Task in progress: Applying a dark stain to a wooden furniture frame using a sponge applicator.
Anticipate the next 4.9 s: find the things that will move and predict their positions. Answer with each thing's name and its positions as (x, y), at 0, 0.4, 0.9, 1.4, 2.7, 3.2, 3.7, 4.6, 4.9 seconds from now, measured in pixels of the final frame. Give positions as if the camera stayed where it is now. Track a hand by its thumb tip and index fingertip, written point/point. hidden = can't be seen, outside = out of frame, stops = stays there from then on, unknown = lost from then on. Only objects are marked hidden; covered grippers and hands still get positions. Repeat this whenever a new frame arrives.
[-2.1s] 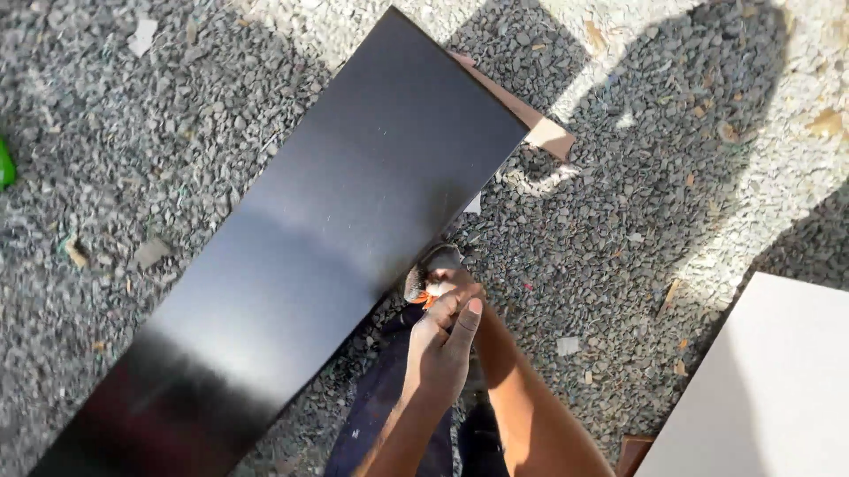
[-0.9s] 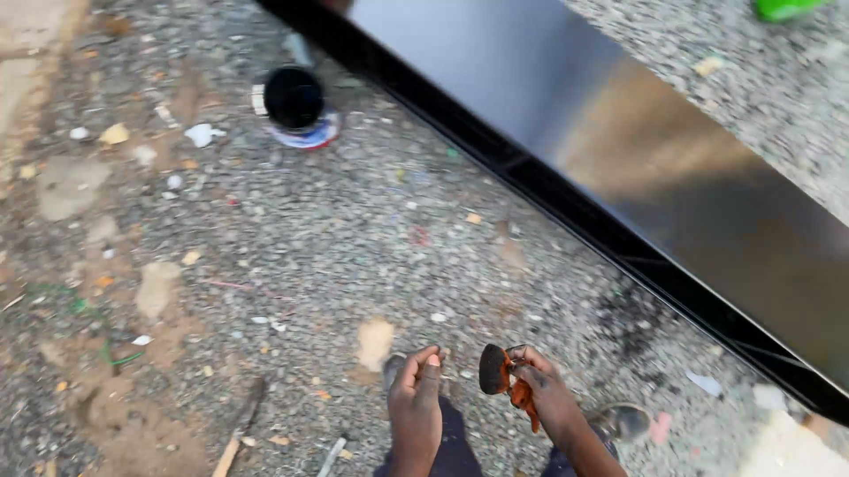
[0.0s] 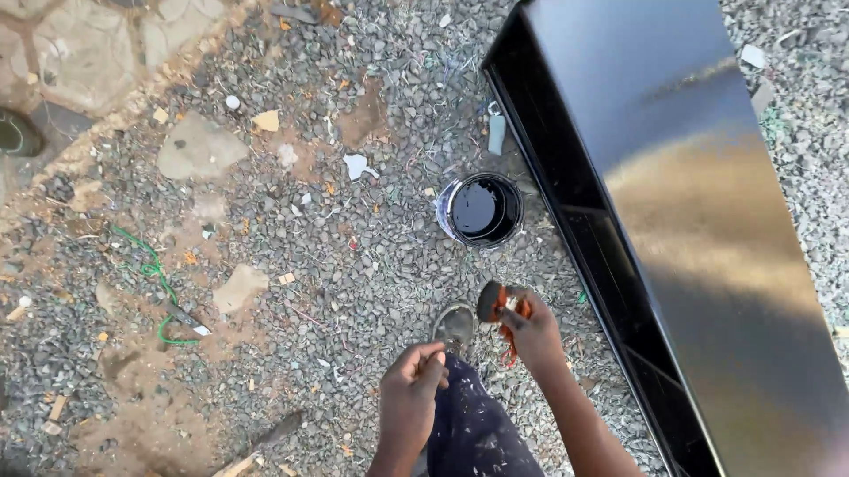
dark sponge applicator with orange cloth: (494, 303) (494, 225) (485, 201) (484, 208) (471, 204) (446, 122) (470, 139) (549, 68) (529, 58)
blue can of dark stain: (480, 209) (480, 209) (480, 209) (480, 209) (477, 200) (403, 119) (369, 100) stops
left hand: (441, 361)/(447, 346) (453, 302)/(458, 296) (458, 237)/(453, 239) (440, 214)/(437, 216) (438, 216)/(440, 218) (393, 159)/(389, 148) (411, 127)/(411, 135) (503, 101)/(513, 94) (499, 102)/(507, 88)
right hand: (507, 315)/(505, 301) (493, 233)/(495, 229) (485, 211)/(488, 205) (490, 206)/(487, 206) (478, 197)/(485, 201) (454, 120)/(455, 120) (478, 143)/(475, 125) (548, 74)/(550, 60) (535, 59)/(528, 57)

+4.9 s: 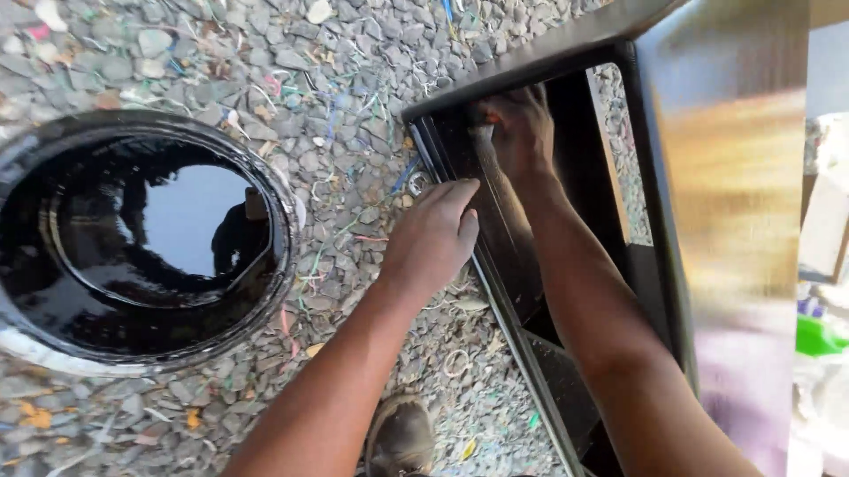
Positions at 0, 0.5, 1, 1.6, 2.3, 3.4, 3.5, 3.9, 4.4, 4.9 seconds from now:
dark sponge applicator with orange cloth: (486, 114) hidden hidden (577, 202) (492, 110) (492, 118) (490, 114) (497, 101) (469, 128) (502, 206)
left hand: (473, 212)/(478, 181) (480, 230)/(483, 197) (470, 219)/(476, 189) (458, 230)/(463, 195) (453, 211)/(452, 179) (459, 203)/(457, 168) (456, 203)/(453, 168) (446, 197)/(444, 163) (428, 191)/(430, 166) (410, 215)/(406, 193)
right hand: (495, 118)/(485, 113) (557, 76)/(548, 73) (558, 97)/(551, 88) (580, 185)/(587, 194) (493, 115)/(476, 105) (502, 122)/(491, 106) (493, 118)/(481, 106) (505, 112)/(490, 91) (475, 123)/(470, 120) (499, 215)/(493, 221)

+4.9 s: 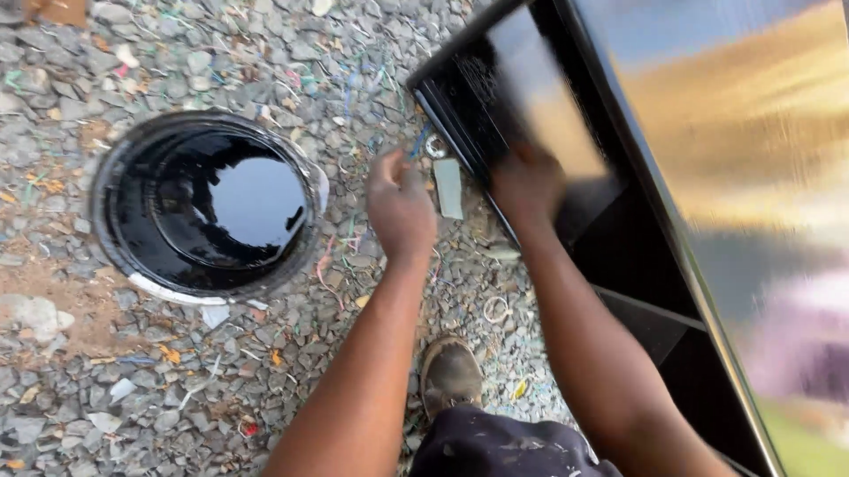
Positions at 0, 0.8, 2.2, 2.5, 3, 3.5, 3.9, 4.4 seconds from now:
dark sponge applicator with orange cloth: (515, 154) (536, 275) (554, 240) (459, 64) (547, 256) (365, 191) (233, 194) (237, 202)
left hand: (409, 170)/(406, 152) (435, 199)/(432, 183) (469, 219)/(474, 204) (423, 203)/(429, 184) (472, 218)/(478, 206) (442, 237)/(437, 217) (408, 225)/(395, 200) (430, 233)/(414, 197)
right hand: (512, 162)/(509, 170) (532, 283)/(525, 282) (562, 241)/(565, 238) (469, 77)/(468, 76) (544, 259)/(543, 272) (385, 216)/(377, 187) (257, 195)/(255, 190) (250, 198)/(248, 198)

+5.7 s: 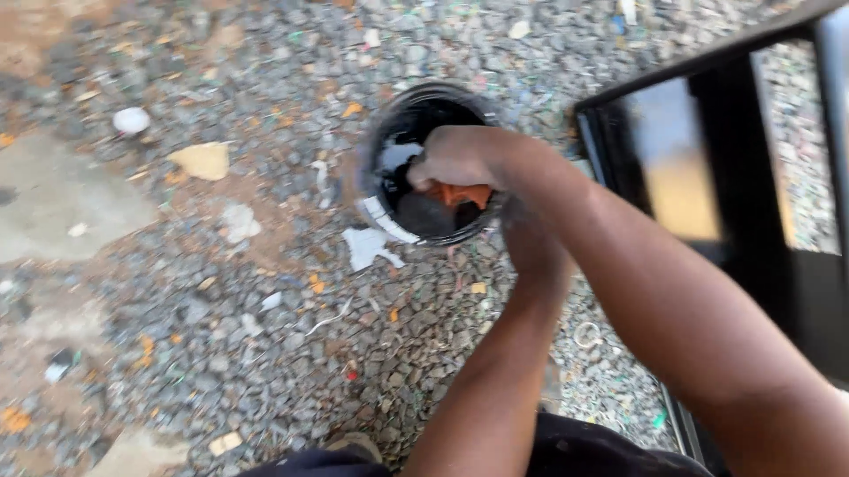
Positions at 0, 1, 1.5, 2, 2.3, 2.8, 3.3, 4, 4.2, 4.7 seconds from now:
dark sponge applicator with orange cloth: (434, 208) (680, 225) (686, 290) (681, 249) (691, 277) (676, 250) (672, 215) (666, 166) (701, 250) (634, 107)
left hand: (567, 204)/(549, 190) (641, 247)/(651, 238) (640, 229)/(650, 219) (650, 240)/(661, 232) (655, 237)/(666, 229) (645, 224)/(655, 215) (633, 241)/(644, 235) (645, 246)/(656, 233) (638, 233)/(646, 221) (627, 237)/(635, 224)
right hand: (425, 186)/(437, 195) (685, 223)/(688, 240) (705, 281)/(701, 294) (698, 244)/(694, 251) (702, 270)/(707, 270) (687, 236)/(689, 243) (735, 220)/(736, 225) (691, 178)/(687, 174) (713, 242)/(718, 240) (654, 145)/(649, 158)

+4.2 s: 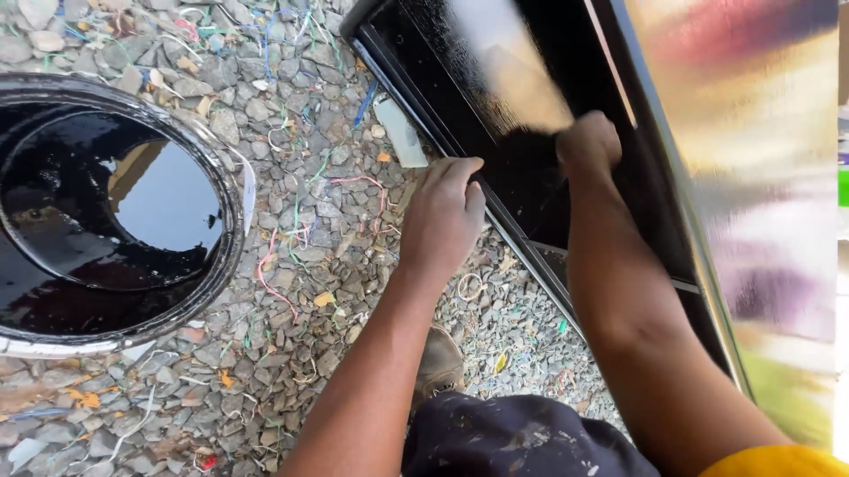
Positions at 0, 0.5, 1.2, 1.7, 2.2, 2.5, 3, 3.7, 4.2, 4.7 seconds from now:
dark sponge applicator with orange cloth: (560, 154) (436, 3) (538, 223) (536, 217) (533, 210) (407, 87) (302, 261) (508, 292) (324, 206) (332, 304)
blue can of dark stain: (100, 215) (100, 215) (100, 215) (100, 215) (100, 215) (100, 215) (100, 215) (100, 215) (100, 215) (117, 198)
left hand: (472, 184)/(480, 162) (462, 192)/(469, 169) (506, 203)/(516, 186) (481, 196)/(495, 184) (435, 189)/(448, 177) (378, 211)/(387, 192) (144, 345)/(117, 326) (406, 371)/(382, 346) (116, 341)/(188, 301) (204, 317)/(164, 300)
right hand: (568, 142)/(573, 137) (476, 47)/(473, 67) (537, 218)/(547, 217) (546, 210)/(545, 212) (542, 214)/(538, 219) (432, 92)/(422, 77) (336, 261)/(326, 244) (518, 296)/(512, 282) (359, 230)/(332, 197) (367, 323)/(343, 284)

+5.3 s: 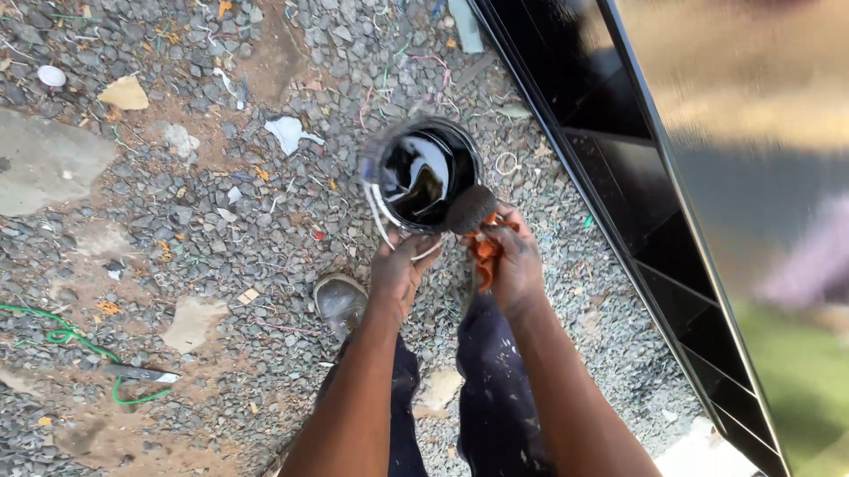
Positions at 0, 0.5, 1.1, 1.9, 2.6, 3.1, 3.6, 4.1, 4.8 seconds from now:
dark sponge applicator with orange cloth: (474, 220) (509, 278) (473, 225) (479, 225) (471, 238) (501, 237) (485, 211) (537, 210) (616, 213)
blue can of dark stain: (424, 174) (468, 232) (473, 222) (473, 222) (473, 222) (469, 223) (470, 213) (457, 197) (463, 201)
left hand: (416, 244)/(403, 221) (454, 283)/(432, 271) (525, 341)/(500, 317) (484, 312)/(462, 294) (446, 301)/(450, 277) (443, 293)/(443, 274) (459, 275)/(439, 259) (470, 259)/(454, 246) (560, 237)/(565, 240)
right hand: (489, 234)/(485, 213) (521, 283)/(514, 263) (486, 230)/(484, 231) (483, 221)/(480, 218) (472, 229)/(475, 228) (515, 228)/(504, 224) (496, 202)/(487, 192) (547, 211)/(532, 195) (624, 211)/(618, 210)

